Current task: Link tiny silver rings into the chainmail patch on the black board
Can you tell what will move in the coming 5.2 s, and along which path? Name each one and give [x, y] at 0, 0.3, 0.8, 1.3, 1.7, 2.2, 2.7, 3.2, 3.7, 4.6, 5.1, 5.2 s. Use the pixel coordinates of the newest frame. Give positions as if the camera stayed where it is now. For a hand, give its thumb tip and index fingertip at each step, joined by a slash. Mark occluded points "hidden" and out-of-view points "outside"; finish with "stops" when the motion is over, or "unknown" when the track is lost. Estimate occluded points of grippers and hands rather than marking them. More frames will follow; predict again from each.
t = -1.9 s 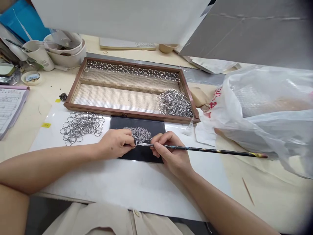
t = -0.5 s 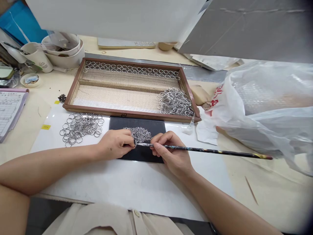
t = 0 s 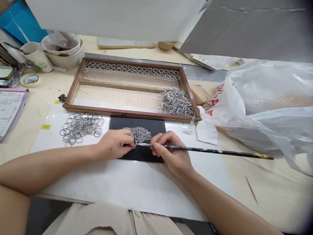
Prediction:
long black patterned picker pencil: [205, 151] [206, 151] [208, 153] [208, 156] [209, 157] [217, 159] [233, 157] [234, 160] [226, 168] [228, 169] [233, 156] [233, 156]
right hand: [154, 143]/[160, 147] [154, 143]/[161, 147] [154, 144]/[161, 148] [153, 145]/[161, 149] [153, 145]/[161, 149] [157, 144]/[165, 148] [159, 139]/[165, 146] [159, 141]/[167, 147] [154, 146]/[161, 151] [155, 145]/[162, 150] [157, 141]/[164, 146] [156, 141]/[164, 146]

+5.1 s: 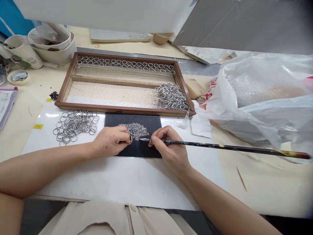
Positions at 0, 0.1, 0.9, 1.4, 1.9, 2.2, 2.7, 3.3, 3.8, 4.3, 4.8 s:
long black patterned picker pencil: [224, 148] [225, 148] [220, 161] [219, 164] [219, 166] [220, 166] [230, 152] [229, 152] [221, 160] [218, 164] [220, 165]
right hand: [152, 136]/[159, 142] [152, 136]/[158, 141] [152, 142]/[159, 147] [148, 143]/[154, 148] [148, 143]/[154, 148] [150, 141]/[157, 145] [153, 135]/[159, 140] [153, 135]/[160, 140] [152, 142]/[158, 146] [149, 143]/[155, 148] [150, 143]/[156, 147]

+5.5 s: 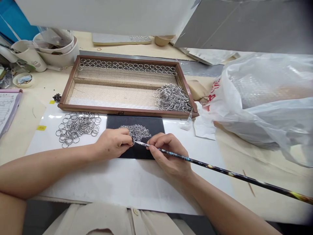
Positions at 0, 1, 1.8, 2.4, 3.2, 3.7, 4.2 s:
long black patterned picker pencil: [226, 172] [223, 160] [229, 154] [229, 174] [281, 162] [204, 143] [204, 162]
right hand: [151, 146]/[157, 150] [153, 143]/[160, 148] [155, 143]/[161, 146] [157, 148]/[160, 150] [167, 136]/[171, 134] [160, 131]/[158, 129] [164, 134]/[159, 133]

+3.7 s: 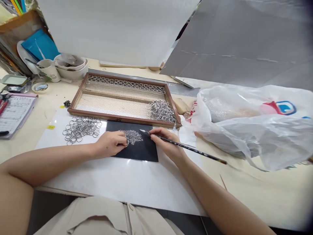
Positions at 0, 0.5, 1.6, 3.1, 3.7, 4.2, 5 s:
long black patterned picker pencil: [183, 146] [183, 159] [195, 151] [197, 148] [186, 146] [186, 149] [186, 149]
right hand: [151, 136]/[150, 134] [154, 138]/[150, 137] [154, 135]/[152, 134] [155, 133]/[154, 134] [151, 143]/[150, 145] [149, 143]/[149, 145] [148, 143]/[148, 145]

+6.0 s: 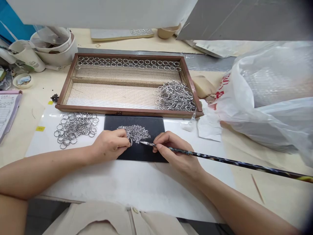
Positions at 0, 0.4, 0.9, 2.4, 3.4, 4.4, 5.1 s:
long black patterned picker pencil: [227, 161] [226, 161] [212, 161] [211, 160] [228, 162] [208, 153] [222, 157]

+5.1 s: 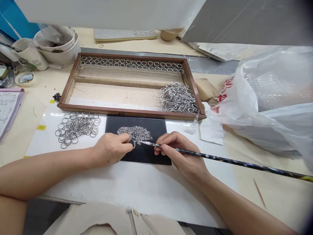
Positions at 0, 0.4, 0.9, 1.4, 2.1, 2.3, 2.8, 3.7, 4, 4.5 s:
long black patterned picker pencil: [227, 161] [231, 164] [229, 159] [210, 154] [211, 155] [228, 160] [230, 163] [216, 158] [216, 158] [233, 165]

